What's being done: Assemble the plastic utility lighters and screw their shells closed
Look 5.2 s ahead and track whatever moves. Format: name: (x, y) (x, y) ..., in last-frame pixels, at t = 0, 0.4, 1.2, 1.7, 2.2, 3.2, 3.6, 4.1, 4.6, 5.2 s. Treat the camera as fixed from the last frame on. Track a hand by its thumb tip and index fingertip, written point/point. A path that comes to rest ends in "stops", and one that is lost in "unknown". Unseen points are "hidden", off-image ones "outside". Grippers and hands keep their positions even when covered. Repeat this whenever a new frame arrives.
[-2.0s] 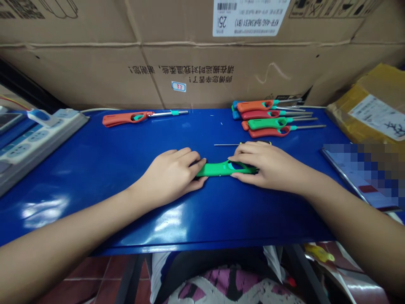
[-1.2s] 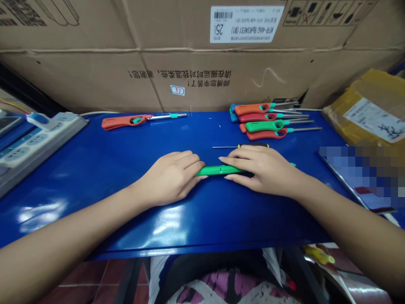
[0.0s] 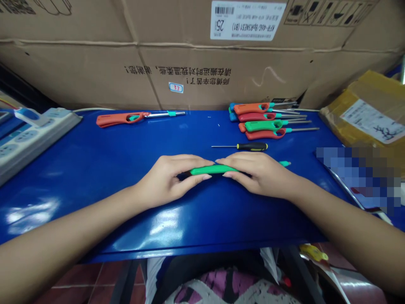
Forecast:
green utility lighter: (218, 170) (218, 163) (214, 164) (207, 159) (200, 149) (208, 162) (208, 163) (216, 160) (229, 161) (235, 174)
left hand: (208, 179)/(216, 168) (205, 169)/(210, 160) (200, 170)/(208, 164) (198, 164)/(197, 163) (191, 155)/(189, 154) (203, 164)/(191, 177) (203, 168)/(195, 175) (203, 168)/(210, 156) (201, 168)/(207, 160) (203, 180)/(214, 168)
right hand: (226, 174)/(215, 165) (230, 169)/(223, 162) (231, 169)/(234, 170) (246, 169)/(243, 153) (260, 156)/(257, 154) (234, 164)/(232, 165) (234, 166)/(232, 169) (239, 163)/(242, 162) (257, 164)/(250, 164) (250, 150)/(250, 144)

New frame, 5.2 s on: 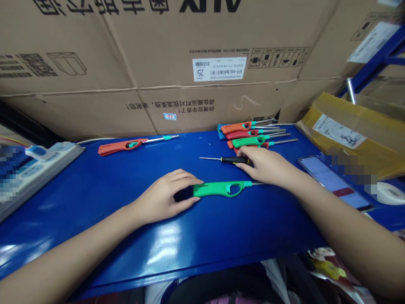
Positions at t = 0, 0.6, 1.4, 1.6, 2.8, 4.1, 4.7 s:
black and yellow screwdriver: (223, 160) (233, 148) (224, 160) (224, 161) (213, 173) (212, 181) (212, 182)
left hand: (198, 198)/(206, 186) (200, 204)/(206, 189) (205, 190)/(204, 185) (203, 186)/(203, 188) (202, 190)/(205, 189) (211, 208)/(213, 192) (211, 210)/(213, 193)
right hand: (239, 165)/(239, 160) (240, 152)/(242, 148) (238, 138)/(237, 150) (237, 140)/(236, 151) (213, 176)/(209, 165) (220, 164)/(217, 160) (219, 169)/(216, 161)

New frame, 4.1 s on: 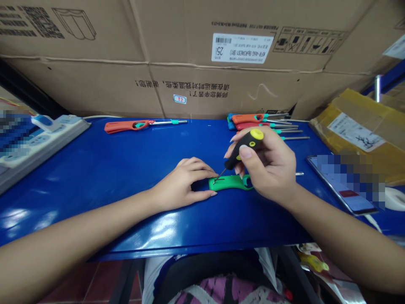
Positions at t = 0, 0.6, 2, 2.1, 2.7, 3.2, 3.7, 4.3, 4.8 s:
black and yellow screwdriver: (230, 163) (231, 163) (230, 163) (237, 160) (234, 165) (240, 162) (235, 167) (233, 167) (245, 166)
right hand: (239, 147)/(234, 144) (237, 152)/(234, 144) (233, 161)/(222, 124) (226, 164)/(225, 140) (237, 164)/(222, 124) (227, 171)/(222, 149) (234, 165)/(222, 136) (237, 160)/(223, 137) (227, 166)/(227, 146)

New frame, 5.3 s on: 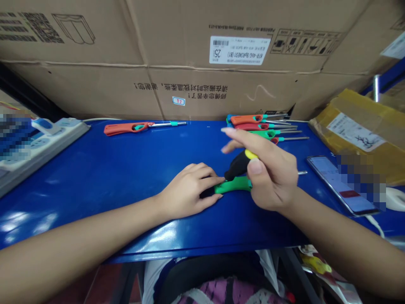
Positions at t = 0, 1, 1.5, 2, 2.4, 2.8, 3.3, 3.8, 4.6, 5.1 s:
green utility lighter: (238, 184) (232, 184) (233, 185) (238, 184) (232, 186) (229, 187) (236, 183) (239, 183) (233, 185) (235, 183)
black and yellow screwdriver: (232, 172) (227, 163) (234, 162) (232, 166) (236, 166) (231, 166) (230, 168) (229, 168) (236, 164) (230, 174)
right hand: (243, 165)/(223, 137) (225, 168)/(213, 141) (222, 167)/(220, 150) (237, 161)/(225, 139) (224, 172)/(221, 149) (220, 173)/(214, 152) (230, 165)/(217, 143) (237, 162)/(214, 143) (221, 173)/(225, 157) (236, 175)/(216, 152)

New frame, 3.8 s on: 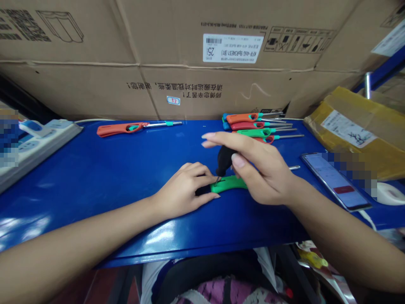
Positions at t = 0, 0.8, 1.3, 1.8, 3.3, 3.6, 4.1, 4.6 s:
green utility lighter: (234, 182) (229, 185) (230, 183) (231, 183) (258, 118) (251, 122) stops
black and yellow screwdriver: (222, 168) (229, 164) (223, 174) (224, 171) (231, 167) (233, 155) (233, 148) (215, 146)
orange utility lighter: (125, 128) (125, 128) (125, 128) (125, 128) (125, 128) (125, 128) (125, 128) (110, 112)
left hand: (218, 195)/(221, 183) (218, 196)/(221, 184) (219, 195)/(220, 185) (219, 195)/(220, 185) (238, 124)/(241, 116) (240, 124)/(238, 122) (188, 122)/(191, 114) (160, 130)/(163, 132)
right hand: (230, 162)/(207, 143) (215, 173)/(218, 157) (229, 175)/(208, 151) (232, 168)/(205, 147) (243, 140)/(238, 142) (247, 139)/(244, 140) (245, 136)/(246, 138) (227, 140)/(227, 135)

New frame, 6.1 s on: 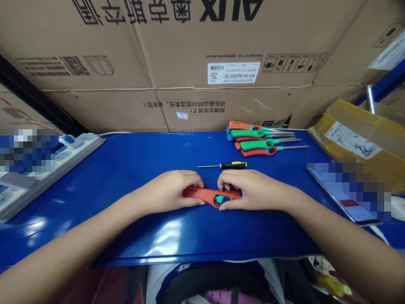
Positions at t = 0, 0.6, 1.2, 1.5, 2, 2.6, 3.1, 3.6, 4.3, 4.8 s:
orange utility lighter: (214, 198) (215, 184) (214, 182) (214, 180) (215, 178) (214, 178) (212, 182) (210, 182) (215, 178) (215, 178)
clear lighter fuel tank: hidden hidden (209, 182) (209, 182) (209, 182) (205, 180) (202, 181) (205, 183) (199, 179) (201, 181)
left hand: (201, 202)/(201, 193) (209, 202)/(209, 199) (210, 208)/(210, 199) (206, 202)/(212, 196) (205, 190)/(213, 182) (204, 185)/(203, 181) (204, 183)/(207, 181) (205, 186)/(212, 181) (201, 181)/(207, 178) (205, 186)/(209, 172)
right hand: (223, 210)/(226, 194) (225, 203)/(232, 199) (228, 198)/(227, 192) (227, 185)/(228, 189) (232, 178)/(232, 176) (229, 183)/(232, 182) (228, 186)/(228, 178) (222, 183)/(225, 186) (225, 188)/(227, 185) (226, 186)/(224, 179)

